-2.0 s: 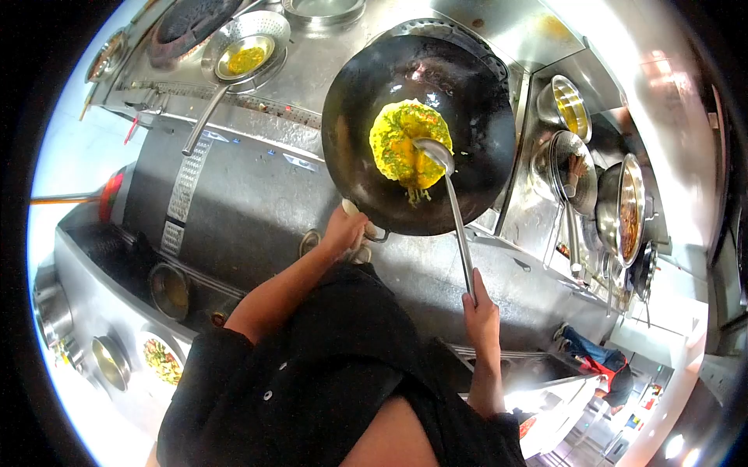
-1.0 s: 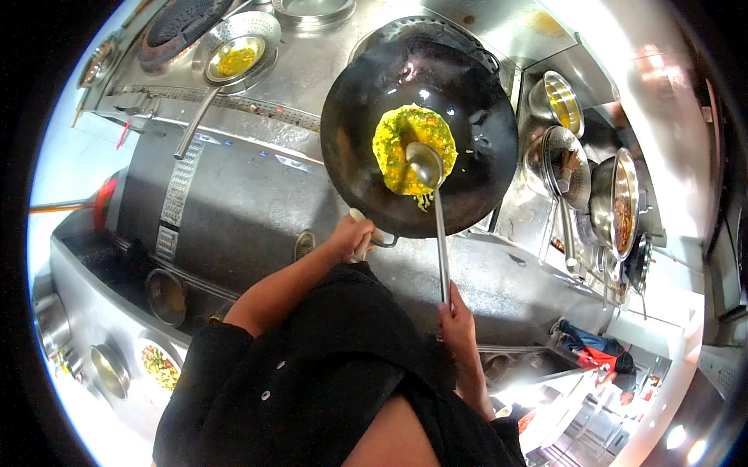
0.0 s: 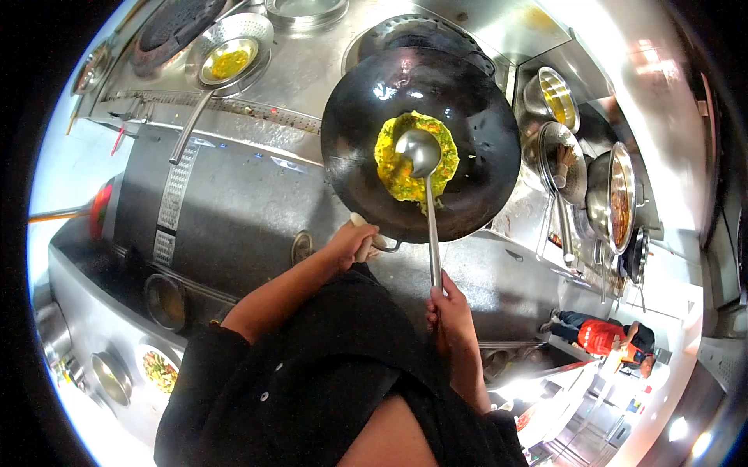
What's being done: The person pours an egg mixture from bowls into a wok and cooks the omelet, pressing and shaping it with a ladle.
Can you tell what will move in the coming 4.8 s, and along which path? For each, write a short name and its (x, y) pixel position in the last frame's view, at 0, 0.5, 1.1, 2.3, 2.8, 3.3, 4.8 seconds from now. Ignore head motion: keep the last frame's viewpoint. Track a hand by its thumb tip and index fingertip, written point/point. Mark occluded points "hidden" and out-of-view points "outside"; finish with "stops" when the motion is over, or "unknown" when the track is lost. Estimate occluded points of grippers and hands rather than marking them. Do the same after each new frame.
black wok: (421, 146) (420, 146) (427, 146) (433, 158) stops
steel ladle with wooden handle: (430, 204) (422, 201) (440, 193) (461, 284) (480, 243) (473, 229) (419, 198)
off-white cloth: (363, 235) (364, 235) (364, 236) (371, 270) (452, 264) (464, 245) (416, 224)
left hand: (376, 226)/(377, 232) (378, 229)/(378, 238) (367, 226)/(369, 232) (381, 260)/(390, 264) (475, 255)/(473, 261) (484, 235)/(483, 244) (424, 217)/(425, 215)
right hand: (432, 290)/(439, 268) (427, 281)/(431, 260) (430, 289)/(438, 281) (384, 342)/(387, 331) (412, 445)/(411, 439) outside outside

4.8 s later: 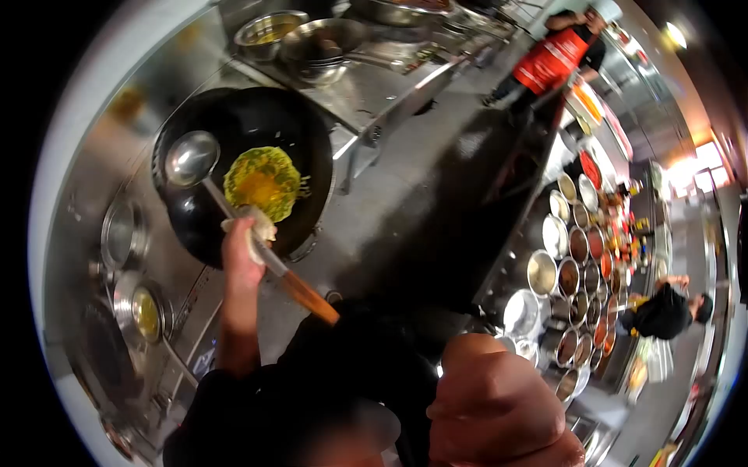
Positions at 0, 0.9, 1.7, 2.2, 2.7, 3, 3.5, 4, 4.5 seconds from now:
black wok: (248, 177) (248, 177) (242, 184) (241, 191) (266, 170) (247, 188) (242, 192) (238, 195) (234, 198)
steel ladle with wooden handle: (234, 216) (293, 157) (274, 207) (258, 198) (296, 166) hidden hidden hidden hidden
off-white cloth: (256, 224) (300, 276) (288, 266) (280, 269) (305, 250) hidden hidden hidden hidden
left hand: (248, 217)/(254, 213) (284, 261)/(298, 261) (289, 256)/(293, 257) (283, 261)/(287, 263) (313, 250)/(318, 254) (308, 237)/(316, 249) (285, 290)/(295, 295) (290, 282)/(301, 285) (300, 236)/(310, 239)
right hand: outside (366, 220)/(359, 209) (329, 250)/(322, 241) (323, 243)/(315, 220) (377, 235)/(368, 220) (321, 265)/(320, 263) (289, 324)/(289, 321) (293, 314)/(293, 309) (309, 276)/(311, 269)

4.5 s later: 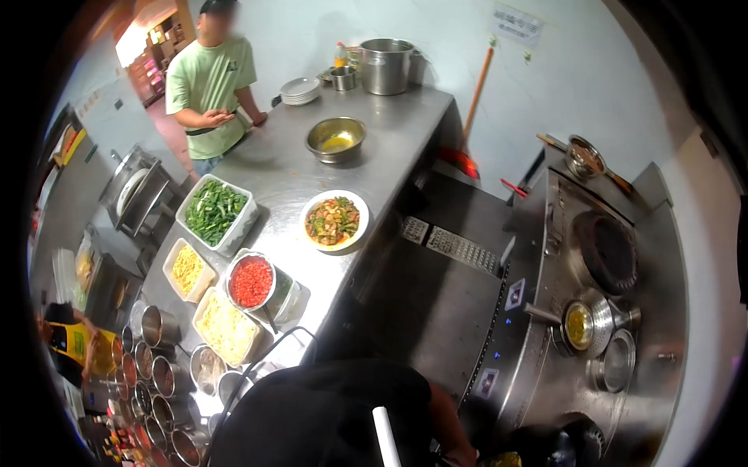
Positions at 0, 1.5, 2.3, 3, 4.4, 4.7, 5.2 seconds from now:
black wok: (532, 455) outside outside outside outside stops
off-white cloth: hidden (456, 450) (459, 448) hidden (551, 450) stops
left hand: outside (464, 457)/(453, 458) (461, 458)/(453, 456) (464, 464)/(450, 465) (555, 457)/(549, 457) stops
right hand: (453, 447)/(452, 449) outside (517, 434)/(517, 435) outside outside outside outside

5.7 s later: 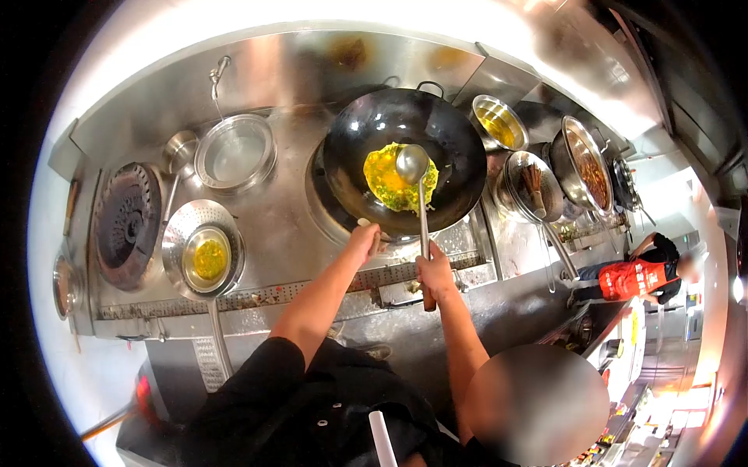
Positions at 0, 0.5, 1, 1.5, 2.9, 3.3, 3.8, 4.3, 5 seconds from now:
black wok: (404, 162) (404, 162) (401, 164) (414, 169) (414, 212) (412, 218) (412, 227) stops
steel ladle with wooden handle: (422, 210) (410, 215) (434, 236) (454, 280) (469, 271) (473, 269) (471, 277) (474, 281) (469, 284)
off-white cloth: (370, 231) (370, 229) (371, 227) (368, 238) (381, 295) (377, 299) (374, 308) (373, 313) (378, 314)
left hand: (379, 226)/(381, 233) (379, 227)/(381, 234) (378, 227)/(377, 232) (380, 231)/(377, 231) (390, 278)/(389, 281) (387, 282)/(385, 283) (384, 293)/(379, 292) stops
right hand: (419, 257)/(423, 239) (413, 270)/(417, 250) (417, 299)/(421, 297) (423, 335)/(429, 326) (450, 345)/(452, 343) (454, 348)/(456, 345) (455, 354)/(455, 350) (459, 356)/(461, 356) (460, 356)/(461, 354)

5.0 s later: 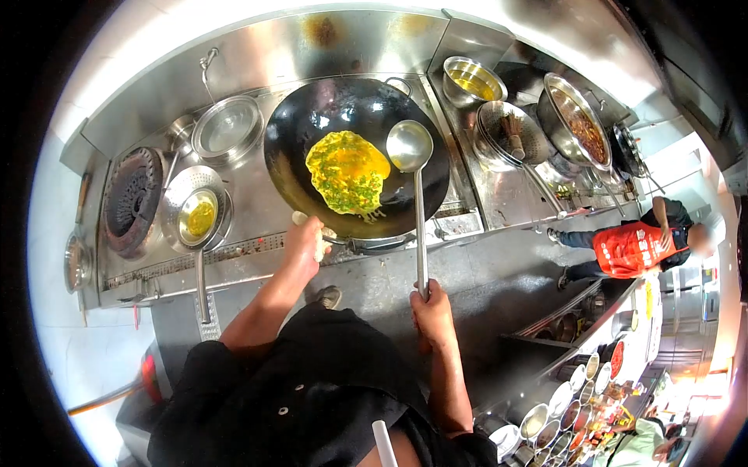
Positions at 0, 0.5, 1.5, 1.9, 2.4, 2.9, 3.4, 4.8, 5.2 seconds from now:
black wok: (356, 159) (354, 150) (359, 137) (375, 142) (402, 180) (396, 216) (399, 217) stops
steel ladle with wooden handle: (420, 210) (418, 210) (411, 204) (411, 202) (428, 221) (435, 277) (409, 312) (397, 318) (398, 322)
off-white cloth: (318, 238) (321, 231) (334, 229) (345, 235) (357, 268) (352, 309) (349, 319) (337, 333) (340, 335)
left hand: (320, 220)/(322, 218) (323, 220)/(324, 215) (335, 221)/(337, 215) (348, 226)/(350, 223) (361, 262)/(365, 258) (351, 294)/(354, 294) (352, 297)/(356, 306) (343, 332)/(343, 337) (339, 332)/(336, 338)
right hand: (415, 293)/(418, 293) (414, 289)/(418, 290) (409, 286)/(412, 285) (408, 284)/(411, 279) (420, 305)/(425, 306) (414, 360)/(423, 357) (379, 369)/(392, 362) (354, 372)/(361, 367) (353, 377)/(361, 371)

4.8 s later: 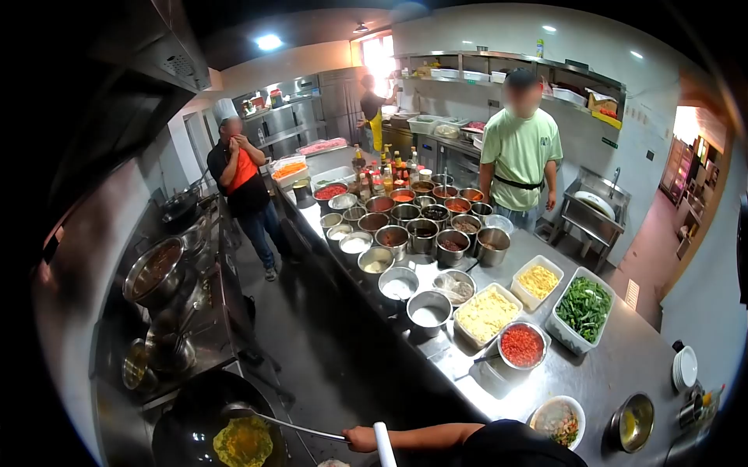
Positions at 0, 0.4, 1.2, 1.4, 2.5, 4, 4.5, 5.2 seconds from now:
steel ladle with wooden handle: (286, 425) (285, 424) (285, 425) (283, 424) (285, 425) (284, 424) (282, 419) (247, 430)
off-white cloth: (333, 463) (334, 461) (328, 466) (327, 463) (314, 457) (317, 454) (291, 458) outside
left hand: (329, 460)/(336, 458) (332, 462)/(338, 463) (327, 457)/(331, 454) (326, 456)/(330, 452) (306, 459)/(316, 447) (307, 452)/(315, 457) (274, 460)/(280, 454) (280, 463)/(274, 462)
right hand: (350, 445)/(346, 440) (352, 445)/(346, 440) (351, 444)/(347, 439) (352, 444)/(347, 440) (349, 442)/(347, 438) (350, 442)/(349, 438) (343, 436)/(340, 430) (286, 438)/(278, 431)

